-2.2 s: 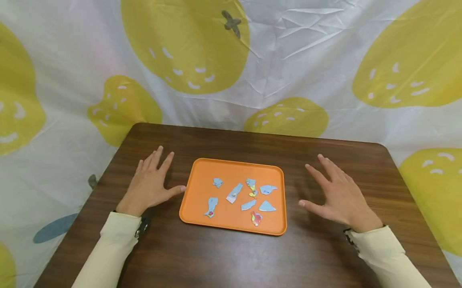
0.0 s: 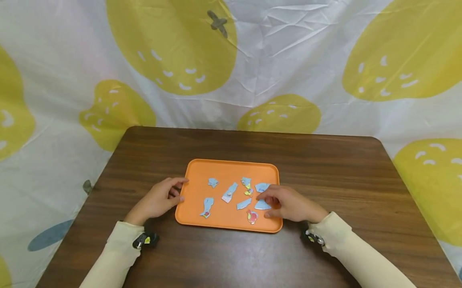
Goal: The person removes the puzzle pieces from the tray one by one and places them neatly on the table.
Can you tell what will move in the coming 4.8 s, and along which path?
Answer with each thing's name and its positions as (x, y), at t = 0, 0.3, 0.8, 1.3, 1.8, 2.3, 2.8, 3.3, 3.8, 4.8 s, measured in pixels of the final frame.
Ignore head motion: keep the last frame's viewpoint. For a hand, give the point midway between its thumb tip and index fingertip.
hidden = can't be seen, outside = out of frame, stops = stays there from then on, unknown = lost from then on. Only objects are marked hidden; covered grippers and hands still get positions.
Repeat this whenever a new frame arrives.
light blue triangular puzzle piece: (262, 206) (262, 206) (263, 206) (264, 205) (269, 196) (278, 182) (288, 164) (291, 152) stops
right hand: (262, 204) (262, 203) (263, 203) (264, 200) (270, 193) (277, 179) (285, 163) (289, 150) stops

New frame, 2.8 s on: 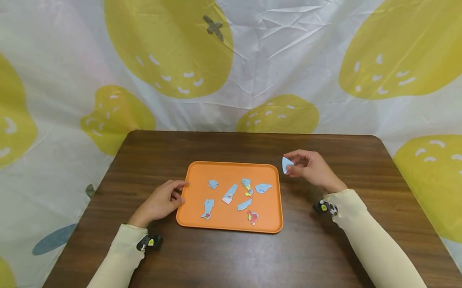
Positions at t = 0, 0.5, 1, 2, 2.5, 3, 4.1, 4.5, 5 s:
light blue triangular puzzle piece: (287, 164) (290, 152) stops
right hand: (284, 163) (288, 150) (288, 149) (291, 151) (289, 148) (280, 152) (261, 180) (260, 186) (260, 190)

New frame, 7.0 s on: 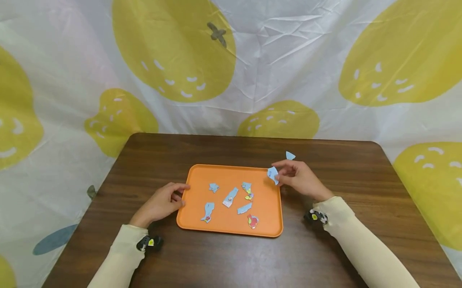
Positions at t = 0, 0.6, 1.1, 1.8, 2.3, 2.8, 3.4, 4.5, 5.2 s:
light blue irregular puzzle piece with small dark marks: (273, 174) (282, 169) (288, 164) (299, 158) (301, 155) (304, 155) (301, 157) hidden (301, 157)
right hand: (274, 171) (283, 165) (289, 161) (298, 154) (301, 153) (303, 153) (303, 153) (284, 159) (268, 170)

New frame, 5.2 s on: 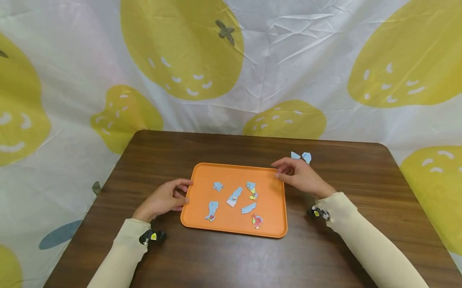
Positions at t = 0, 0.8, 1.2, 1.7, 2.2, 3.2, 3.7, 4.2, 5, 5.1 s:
blue and yellow puzzle piece: (252, 190) (252, 190) (252, 190) (251, 190) (252, 192) (257, 191) (265, 187) (274, 183) (291, 170) (294, 167)
right hand: (273, 170) (256, 186) (254, 187) (254, 190) (255, 190) (258, 187) (266, 183) (276, 178) (292, 166) (294, 164)

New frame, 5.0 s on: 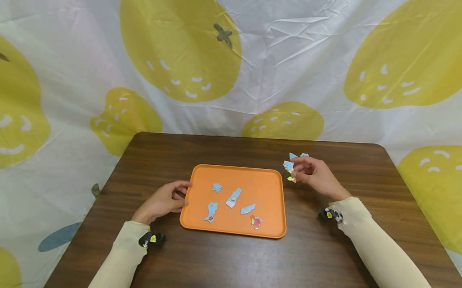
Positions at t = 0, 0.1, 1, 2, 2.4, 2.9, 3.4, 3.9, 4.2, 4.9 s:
blue and yellow puzzle piece: (289, 170) (292, 168) (313, 159) stops
right hand: (290, 167) (293, 165) (312, 156) (315, 155) (315, 155) (311, 154) (299, 155) (280, 163) (269, 168) (252, 189)

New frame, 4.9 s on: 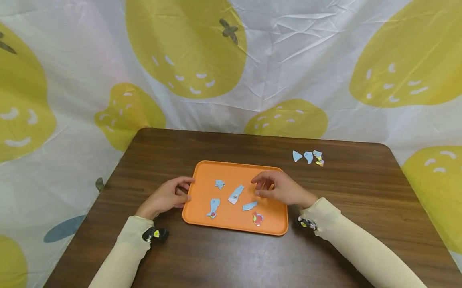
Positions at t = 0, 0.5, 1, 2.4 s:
light blue elongated puzzle piece: (250, 206) (250, 206) (249, 209) (259, 198)
right hand: (255, 187) (250, 202) (253, 204) (259, 194)

